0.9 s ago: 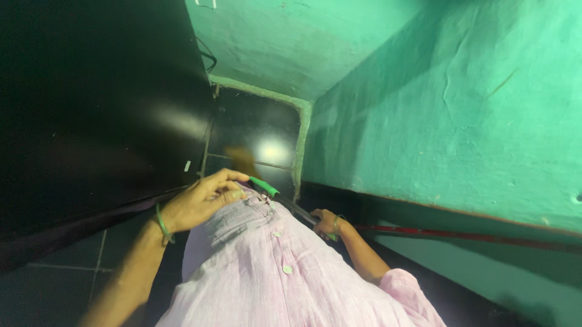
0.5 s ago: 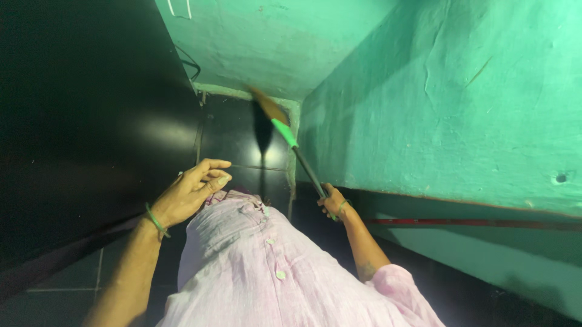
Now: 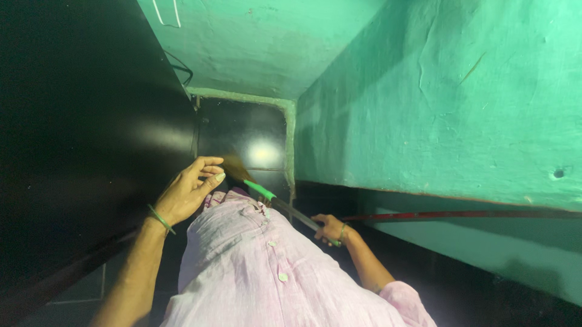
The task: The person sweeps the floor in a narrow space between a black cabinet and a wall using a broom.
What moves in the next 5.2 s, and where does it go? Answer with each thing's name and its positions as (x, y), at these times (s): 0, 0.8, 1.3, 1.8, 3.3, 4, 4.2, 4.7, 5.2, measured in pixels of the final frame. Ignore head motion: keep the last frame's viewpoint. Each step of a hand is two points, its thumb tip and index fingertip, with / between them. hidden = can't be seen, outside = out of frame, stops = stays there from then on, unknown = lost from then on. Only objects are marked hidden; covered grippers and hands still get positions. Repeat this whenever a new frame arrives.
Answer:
broom with green collar and brown bristles: (263, 192) (254, 146) (246, 148) (263, 176) (273, 212) (278, 171) (261, 221) (319, 205) (257, 216)
left hand: (221, 175)/(220, 161) (197, 175)/(196, 161) (201, 176)/(200, 162) (221, 176)/(219, 161) (236, 199)/(232, 180) (229, 226)/(228, 205) (234, 229)/(235, 209) (233, 211)/(234, 193) (217, 208)/(213, 191)
right hand: (318, 235)/(313, 217) (295, 191)/(292, 177) (286, 195)/(286, 186) (320, 225)/(311, 203) (317, 242)/(312, 230) (300, 226)/(301, 210) (299, 265)/(295, 247) (339, 273)/(343, 259) (287, 267)/(288, 255)

